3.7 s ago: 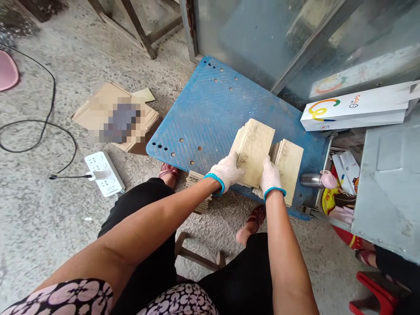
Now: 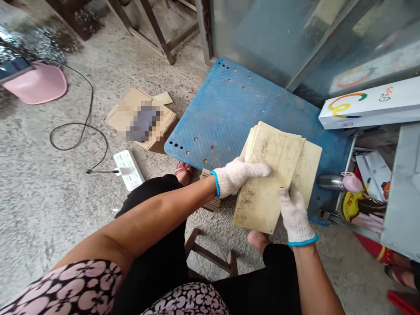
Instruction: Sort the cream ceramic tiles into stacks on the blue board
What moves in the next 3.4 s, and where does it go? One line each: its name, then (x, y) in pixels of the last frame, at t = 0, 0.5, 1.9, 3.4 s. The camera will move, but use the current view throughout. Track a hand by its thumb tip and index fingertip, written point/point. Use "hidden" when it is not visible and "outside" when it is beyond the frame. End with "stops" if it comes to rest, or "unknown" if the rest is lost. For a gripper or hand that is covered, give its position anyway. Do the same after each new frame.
bunch of cream tiles: (269, 178) (263, 212) (233, 196) (240, 194)
left hand: (275, 175)/(272, 164) (262, 230)/(256, 216) (215, 192)/(220, 185) (221, 199)/(227, 196)
right hand: (279, 185)/(274, 185) (275, 222)/(280, 188) (245, 209)/(251, 202) (245, 201)/(250, 193)

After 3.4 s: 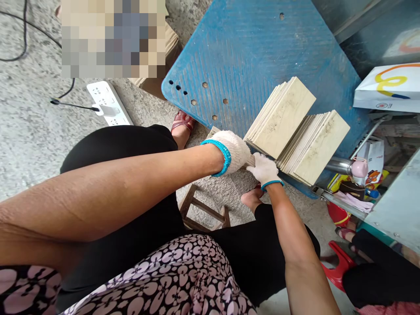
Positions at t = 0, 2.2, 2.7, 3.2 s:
bunch of cream tiles: (250, 161) (261, 165) (261, 165) hidden
bunch of cream tiles: (282, 117) (282, 120) (279, 121) (272, 127)
left hand: (232, 164)/(236, 162) (276, 145)/(266, 140) (274, 141)/(262, 140) (295, 106)/(282, 111)
right hand: (248, 168)/(254, 161) (296, 130)/(282, 144) (294, 131)/(279, 144) (296, 155)/(279, 155)

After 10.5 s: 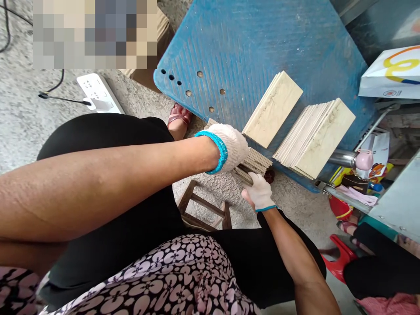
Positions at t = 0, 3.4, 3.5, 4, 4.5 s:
bunch of cream tiles: (274, 109) (287, 106) (286, 108) (377, 171) (246, 291)
left hand: (232, 159)/(233, 158) (276, 113)/(257, 127) (275, 114)/(256, 128) (300, 179)/(273, 164) (260, 242)/(257, 199)
right hand: (244, 183)/(247, 175) (286, 114)/(273, 126) (287, 114)/(273, 126) (335, 171)/(305, 158) (251, 235)/(249, 218)

